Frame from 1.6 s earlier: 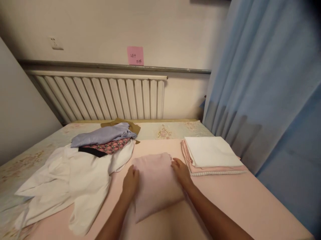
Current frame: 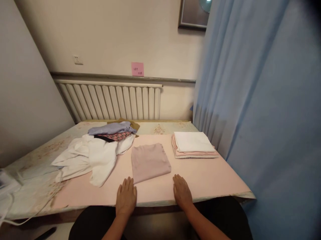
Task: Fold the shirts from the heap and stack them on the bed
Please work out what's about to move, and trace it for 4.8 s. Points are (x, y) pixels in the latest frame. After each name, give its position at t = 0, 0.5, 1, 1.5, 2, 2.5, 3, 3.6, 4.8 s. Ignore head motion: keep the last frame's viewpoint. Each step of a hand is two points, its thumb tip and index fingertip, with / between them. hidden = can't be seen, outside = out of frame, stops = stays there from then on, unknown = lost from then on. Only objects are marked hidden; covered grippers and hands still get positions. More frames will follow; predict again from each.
left hand: (134, 188)/(132, 179) (134, 187)/(132, 178) (133, 188)/(132, 180) (132, 186)/(132, 184) (133, 181)/(133, 183) (133, 182)/(133, 186) (134, 182)/(134, 186) (132, 185)/(133, 189) (156, 175)/(155, 166)
right hand: (177, 185)/(173, 177) (179, 191)/(175, 182) (180, 181)/(176, 181) (171, 166)/(170, 167) (168, 165)/(168, 164) (168, 166)/(167, 165) (169, 167)/(168, 166) (169, 171)/(168, 170) (169, 173)/(167, 174)

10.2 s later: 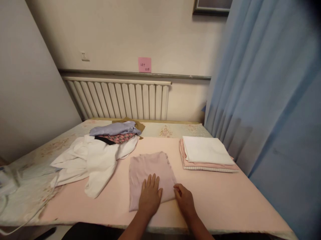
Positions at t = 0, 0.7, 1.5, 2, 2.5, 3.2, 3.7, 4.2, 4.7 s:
right hand: (177, 189)/(174, 188) (177, 189)/(173, 189) (177, 189)/(174, 189) (177, 189)/(174, 189) (177, 189)/(174, 188) (177, 190)/(174, 188) (169, 181)/(165, 176) (155, 182)/(152, 175) (156, 184)/(153, 177)

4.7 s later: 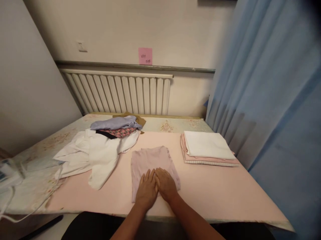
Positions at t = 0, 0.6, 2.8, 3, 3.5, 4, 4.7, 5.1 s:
mauve ribbed shirt: (153, 172) (154, 172) (152, 169) (153, 168) (182, 148) (216, 119) (213, 131) (211, 136)
left hand: (156, 184)/(158, 173) (149, 184)/(149, 173) (140, 172)/(140, 164) (141, 173)/(141, 159) (162, 148)/(164, 140) (197, 121)/(196, 115) unknown
right hand: (157, 177)/(154, 170) (159, 180)/(158, 172) (166, 164)/(164, 161) (167, 165)/(164, 160) (188, 151)/(182, 146) (222, 121)/(217, 119) unknown

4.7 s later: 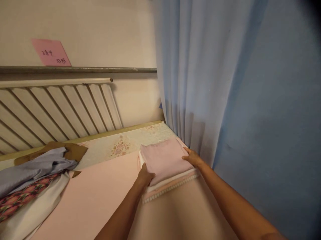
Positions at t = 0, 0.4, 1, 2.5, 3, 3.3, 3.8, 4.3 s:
mauve ribbed shirt: (163, 157) (165, 161) (165, 165) (134, 191) stops
blue striped shirt: (35, 170) (35, 170) (35, 170) (44, 174) (55, 168) (74, 197) (102, 217) (103, 217)

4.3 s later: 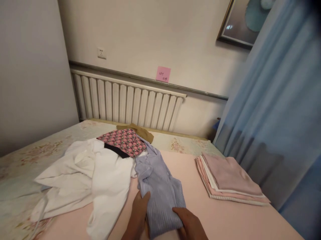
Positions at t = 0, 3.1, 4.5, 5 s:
blue striped shirt: (160, 189) (171, 200) (172, 206) (184, 211)
right hand: (183, 228)/(172, 210) (170, 156)/(171, 158) (162, 159)/(163, 159) (209, 162)/(209, 166)

